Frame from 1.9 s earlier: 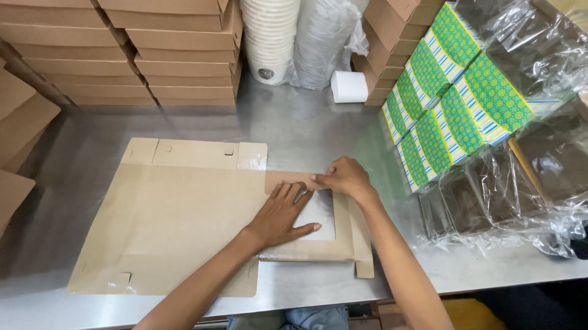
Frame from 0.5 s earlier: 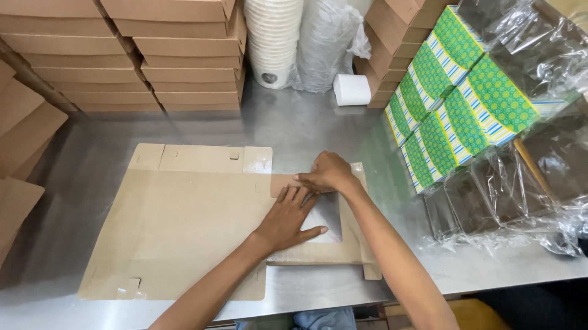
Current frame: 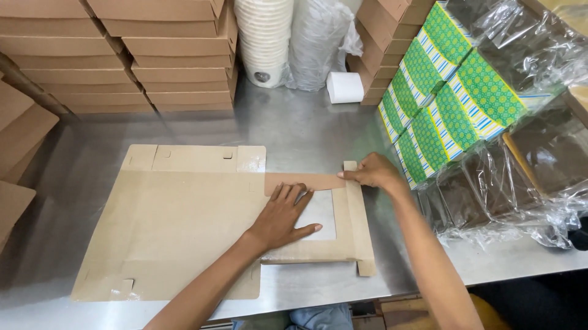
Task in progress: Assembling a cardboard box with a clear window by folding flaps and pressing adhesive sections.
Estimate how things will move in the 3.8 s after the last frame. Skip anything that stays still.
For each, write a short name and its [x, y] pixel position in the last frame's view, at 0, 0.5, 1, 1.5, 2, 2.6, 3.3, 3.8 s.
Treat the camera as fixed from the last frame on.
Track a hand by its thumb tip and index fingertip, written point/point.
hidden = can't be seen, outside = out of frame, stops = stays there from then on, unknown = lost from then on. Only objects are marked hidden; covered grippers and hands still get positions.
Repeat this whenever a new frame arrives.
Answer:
flat cardboard box blank with clear window: [226, 220] [226, 219] [228, 220] [227, 220] [229, 219] [236, 182] [255, 208] [249, 214]
left hand: [320, 226]/[312, 194] [319, 226]/[312, 194] [321, 226]/[313, 194] [320, 225]/[313, 195] [296, 189]/[298, 172] [304, 137]/[285, 142] [300, 259]/[304, 251] [306, 268]/[298, 275]
right hand: [343, 176]/[360, 182] [331, 172]/[354, 175] [278, 173]/[301, 176] [322, 176]/[339, 182] [325, 238]/[325, 229] [319, 238]/[311, 222] [317, 170]/[313, 151] [351, 163]/[342, 156]

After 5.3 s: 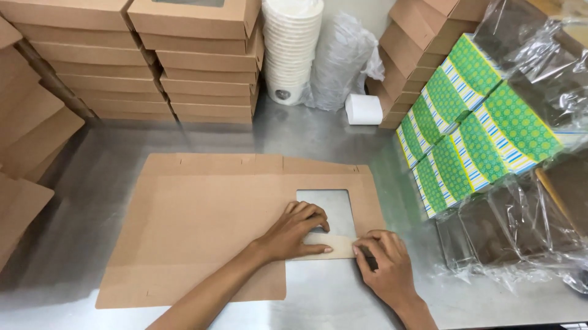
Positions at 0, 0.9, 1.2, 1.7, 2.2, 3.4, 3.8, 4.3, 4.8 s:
left hand: [330, 252]/[326, 233] [330, 251]/[327, 235] [326, 243]/[325, 233] [325, 244]/[323, 234] [327, 243]/[324, 235] [319, 210]/[317, 199] [319, 204]/[317, 168] [319, 214]/[317, 167] [319, 215]/[319, 170]
right hand: [358, 248]/[358, 247] [351, 264]/[349, 257] [305, 266]/[302, 258] [355, 264]/[352, 258] [365, 264]/[359, 260] [345, 255]/[342, 239] [335, 264]/[337, 248] [332, 265]/[334, 245] [332, 266]/[331, 242]

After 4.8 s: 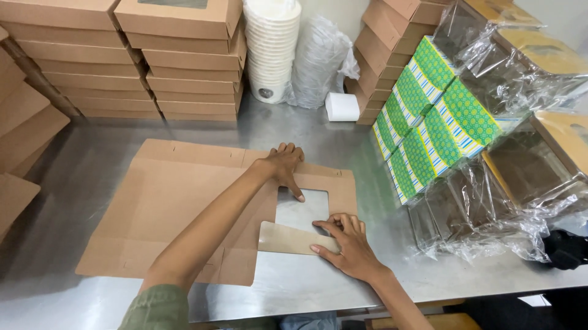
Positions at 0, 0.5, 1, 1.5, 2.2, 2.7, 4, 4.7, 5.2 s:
left hand: [302, 202]/[302, 162] [301, 202]/[299, 166] [302, 202]/[301, 166] [305, 197]/[308, 167] [326, 218]/[304, 189] [328, 222]/[318, 190] stops
right hand: [314, 247]/[313, 226] [315, 249]/[315, 230] [314, 248]/[316, 231] [315, 244]/[318, 228] [316, 245]/[322, 226] [350, 180]/[351, 178] [275, 175]/[288, 174] [332, 180]/[331, 180] [333, 182]/[332, 183]

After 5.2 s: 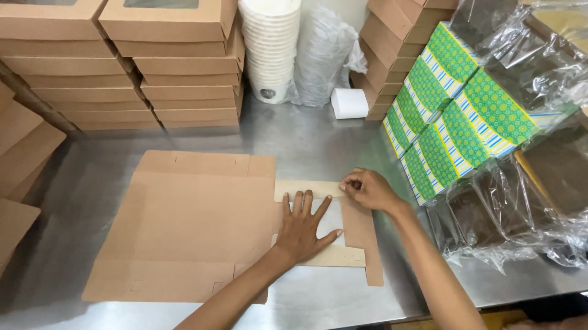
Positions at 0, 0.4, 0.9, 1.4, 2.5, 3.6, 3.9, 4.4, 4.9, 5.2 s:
flat cardboard box blank with clear window: [234, 226] [236, 224] [236, 225] [233, 225] [232, 227] [234, 222] [230, 226] [229, 181] [256, 230] [251, 240]
left hand: [342, 231]/[328, 200] [340, 232]/[327, 202] [337, 232]/[327, 203] [338, 231]/[327, 201] [338, 229]/[329, 195] [325, 206]/[321, 182] [291, 169]/[294, 173] [314, 165]/[325, 168] [317, 296]/[317, 302] [308, 306]/[314, 305]
right hand: [344, 187]/[343, 188] [306, 181]/[305, 183] [263, 181]/[264, 184] [311, 178]/[310, 180] [323, 260]/[327, 261] [323, 264]/[323, 244] [319, 263]/[321, 259] [324, 234]/[323, 205] [366, 159]/[352, 169] [348, 193]/[341, 187]

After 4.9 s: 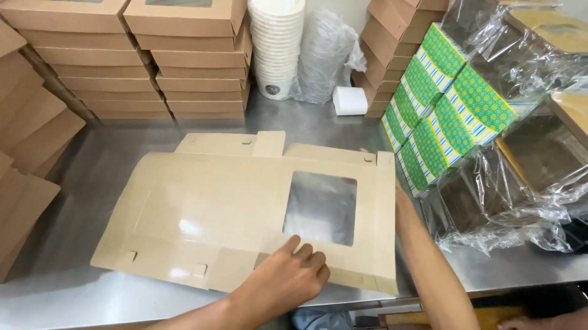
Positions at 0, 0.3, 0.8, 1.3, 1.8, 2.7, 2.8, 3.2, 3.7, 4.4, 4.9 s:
flat cardboard box blank with clear window: [255, 211] [251, 221] [235, 227] [240, 223] [252, 224] [266, 224] [269, 221] [271, 223] stops
left hand: [309, 268]/[309, 274] [302, 284]/[308, 284] [325, 259]/[304, 260] [324, 249]/[314, 258] [341, 269]/[333, 273] [292, 283]/[295, 234] [291, 280]/[293, 236] [292, 299]/[296, 251] [288, 241]/[293, 241] [294, 236]/[293, 226] [295, 236]/[293, 226]
right hand: [362, 150]/[349, 160] [344, 180]/[338, 175] [328, 187]/[326, 186] [326, 183]/[321, 182] [333, 173]/[331, 153] [337, 242]/[332, 222] [339, 242]/[334, 221] [341, 243]/[336, 223] [341, 245]/[336, 223] [273, 273]/[269, 267] [314, 267]/[308, 262]

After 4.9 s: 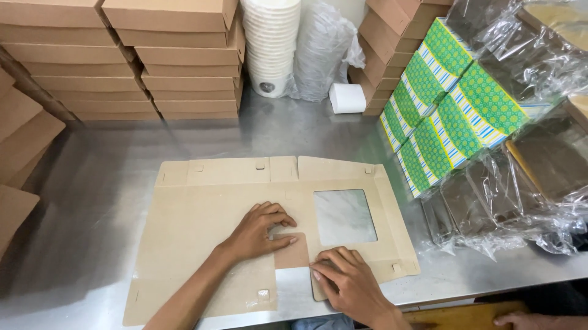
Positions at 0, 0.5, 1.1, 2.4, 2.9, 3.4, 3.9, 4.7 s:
left hand: [296, 240]/[294, 229] [295, 240]/[295, 227] [298, 240]/[294, 227] [294, 212]/[289, 190] [301, 231]/[293, 203] stops
right hand: [317, 273]/[311, 267] [280, 276]/[276, 270] [283, 276]/[279, 267] [298, 256]/[295, 254] [296, 189]/[307, 182] [275, 189]/[294, 181] [286, 190]/[302, 178] [291, 188]/[308, 177]

